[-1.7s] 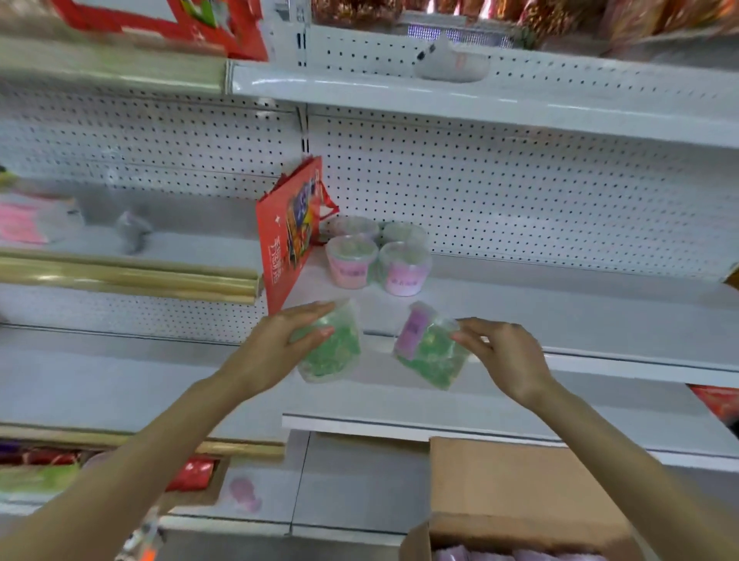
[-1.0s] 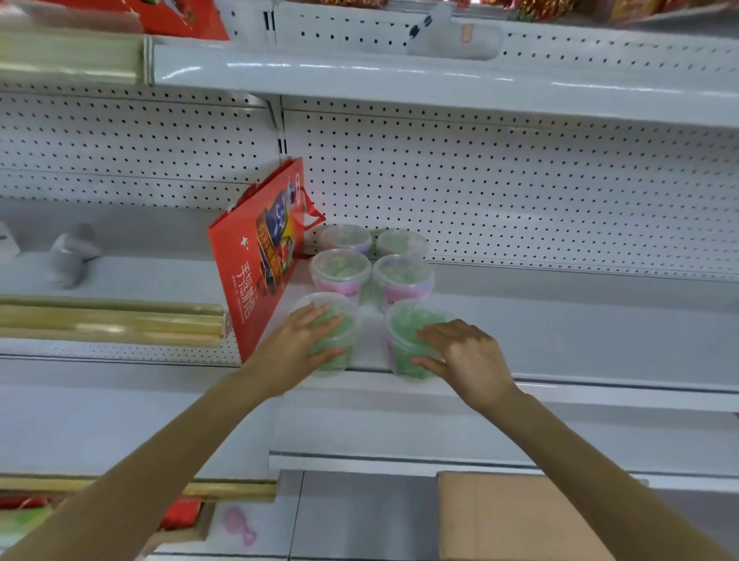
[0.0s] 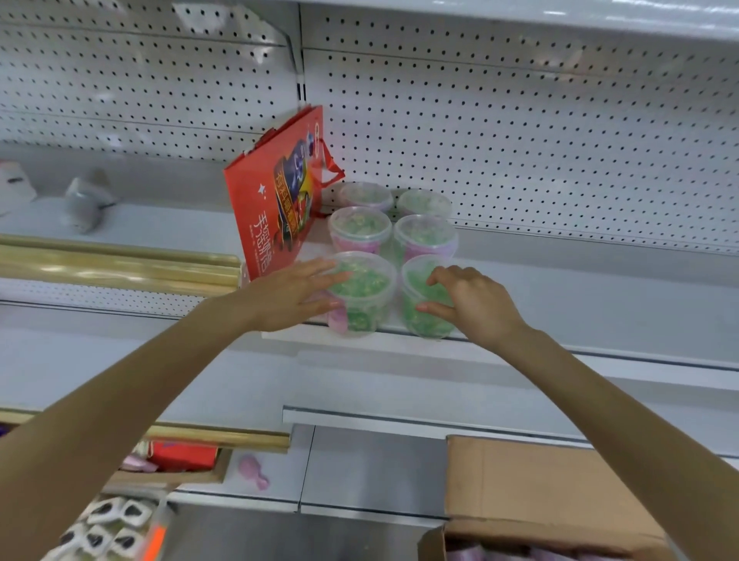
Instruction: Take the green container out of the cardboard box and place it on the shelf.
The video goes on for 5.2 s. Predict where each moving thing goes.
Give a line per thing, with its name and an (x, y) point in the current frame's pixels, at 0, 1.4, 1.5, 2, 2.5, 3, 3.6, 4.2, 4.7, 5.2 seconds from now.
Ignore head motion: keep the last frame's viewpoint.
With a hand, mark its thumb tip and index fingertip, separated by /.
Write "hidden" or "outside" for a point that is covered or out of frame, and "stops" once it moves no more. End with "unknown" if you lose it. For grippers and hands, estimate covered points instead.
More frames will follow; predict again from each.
left hand: (342, 301)/(351, 273) (359, 290)/(353, 261) (352, 291)/(355, 259) (349, 292)/(349, 260) (346, 294)/(349, 259) (416, 400)/(421, 330) outside outside outside outside
right hand: (418, 303)/(432, 277) (438, 314)/(428, 275) (444, 314)/(432, 275) (433, 302)/(425, 273) (430, 306)/(420, 272) (503, 447)/(504, 355) outside outside outside outside

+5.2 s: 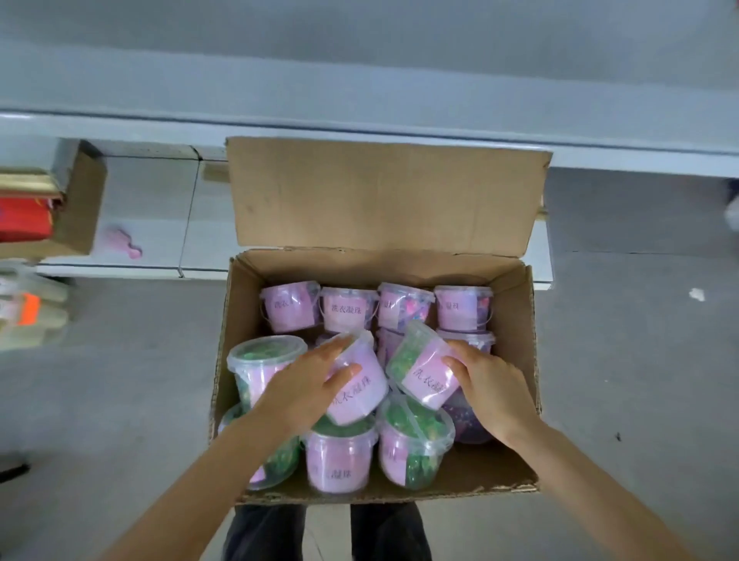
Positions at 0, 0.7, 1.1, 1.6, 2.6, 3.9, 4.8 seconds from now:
green tub with pink label: (352, 377) hidden hidden hidden outside outside outside
green tub with pink label: (425, 365) hidden hidden outside outside outside outside

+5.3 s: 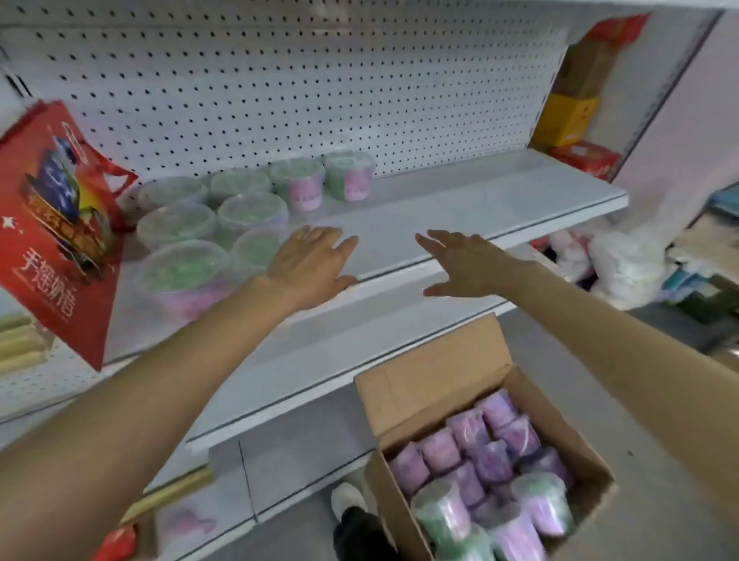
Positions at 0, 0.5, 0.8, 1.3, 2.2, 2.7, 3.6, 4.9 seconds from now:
green tub with pink label: (441, 509) (441, 509) (441, 509) (441, 509) (448, 502) (442, 506) (468, 485) (499, 318)
green tub with pink label: (542, 502) (542, 502) (542, 502) (542, 502) (540, 503) (540, 500) (535, 485) (568, 304)
left hand: (358, 277)/(357, 231) (468, 471)/(458, 414) (487, 485)/(466, 455) (456, 524)/(428, 507) (459, 489)/(441, 485) (424, 495)/(429, 503) (455, 500)/(443, 493) (499, 324)/(490, 322)
right hand: (424, 290)/(419, 231) (569, 487)/(545, 417) (601, 528)/(567, 478) (562, 511)/(558, 488) (539, 482)/(546, 489) (528, 478)/(541, 485) (547, 473)/(545, 469) (589, 298)/(577, 291)

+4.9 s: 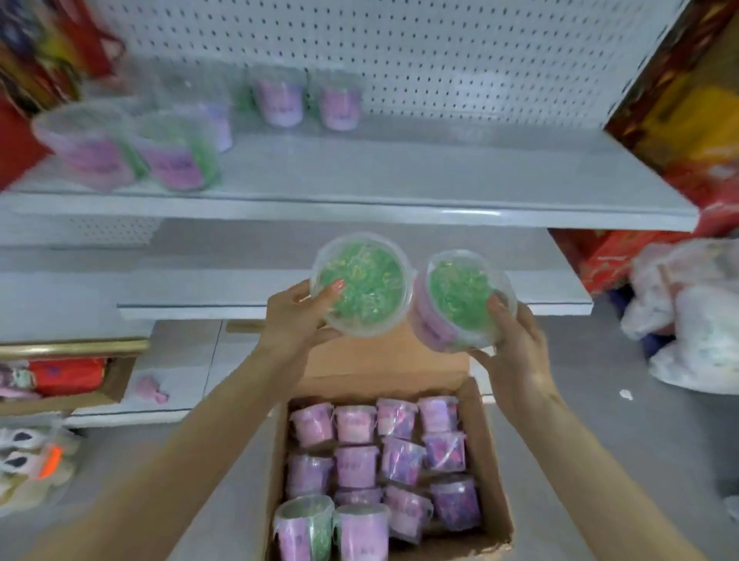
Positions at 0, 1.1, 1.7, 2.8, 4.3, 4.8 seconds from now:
green tub with pink label: (361, 283) (278, 145) (291, 135) (297, 133) (285, 136) (280, 132)
green tub with pink label: (461, 301) (380, 170) (374, 154) (358, 142) stops
left hand: (342, 284)/(344, 282) (267, 121)/(253, 117) (301, 136)/(291, 112) (293, 135)/(288, 108) (274, 131)/(283, 109) (268, 120)/(275, 100)
right hand: (487, 301)/(487, 293) (397, 141)/(395, 149) (363, 155)/(367, 130) (350, 136)/(349, 114) (347, 138)/(344, 121) (346, 136)/(342, 119)

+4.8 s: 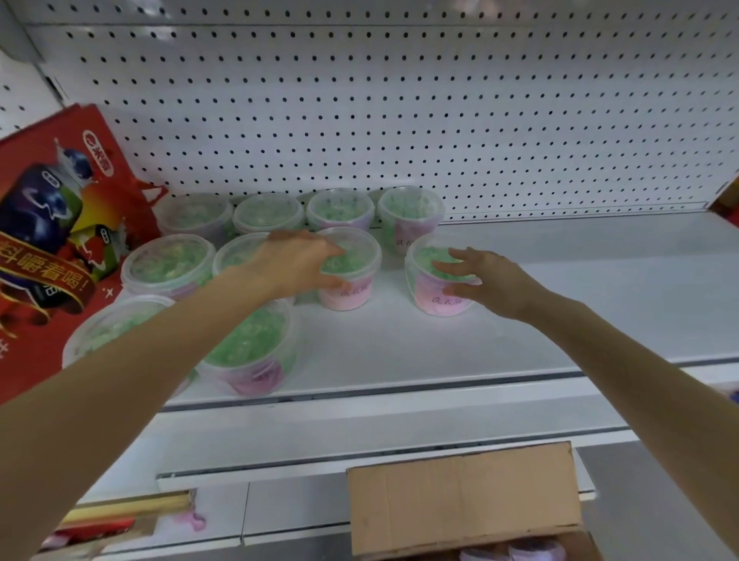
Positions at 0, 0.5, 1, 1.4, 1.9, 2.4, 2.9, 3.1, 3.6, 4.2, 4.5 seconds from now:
green tub with pink label: (441, 274) (426, 266) stops
left hand: (344, 278)/(347, 244) (327, 282)/(348, 252) (346, 278)/(358, 244) (343, 278)/(359, 246) (366, 334)/(371, 282) outside outside outside outside outside outside
right hand: (443, 287)/(431, 261) (426, 277)/(415, 251) (421, 276)/(408, 256) (420, 280)/(408, 258) (432, 339)/(421, 266) outside/(499, 505) outside outside outside outside (456, 547)/(435, 526)

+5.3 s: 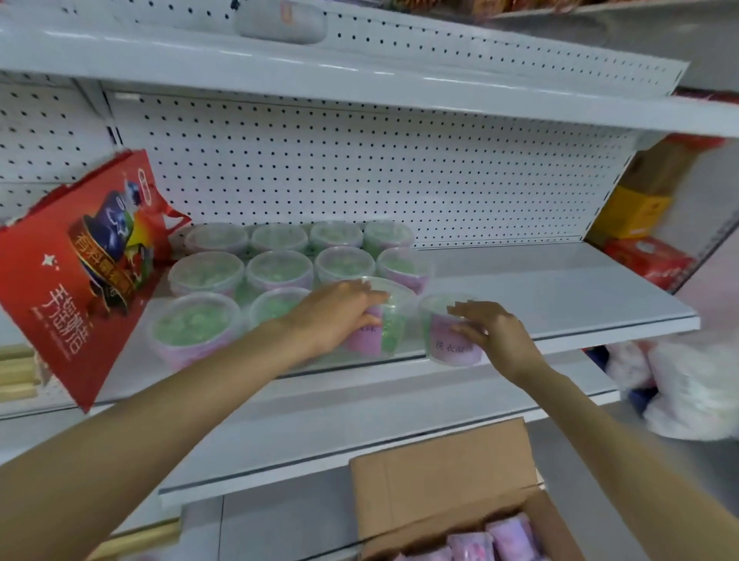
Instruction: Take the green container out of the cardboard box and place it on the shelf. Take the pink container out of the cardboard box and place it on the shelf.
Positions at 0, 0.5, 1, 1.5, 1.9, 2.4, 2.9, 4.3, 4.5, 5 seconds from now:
green tub with pink label: (453, 330) (438, 308) (440, 309) (438, 314) (434, 314) (433, 313) (434, 323) hidden hidden hidden
left hand: (383, 313)/(389, 294) (366, 347)/(381, 305) (382, 333)/(383, 295) (386, 330)/(366, 302) (373, 332)/(387, 298) (373, 331)/(384, 298) (373, 336)/(384, 299) outside outside outside
right hand: (456, 329)/(451, 311) (448, 336)/(442, 297) (440, 329)/(440, 295) (442, 322)/(441, 294) (443, 330)/(426, 303) (437, 330)/(423, 298) (432, 334)/(424, 297) outside outside outside

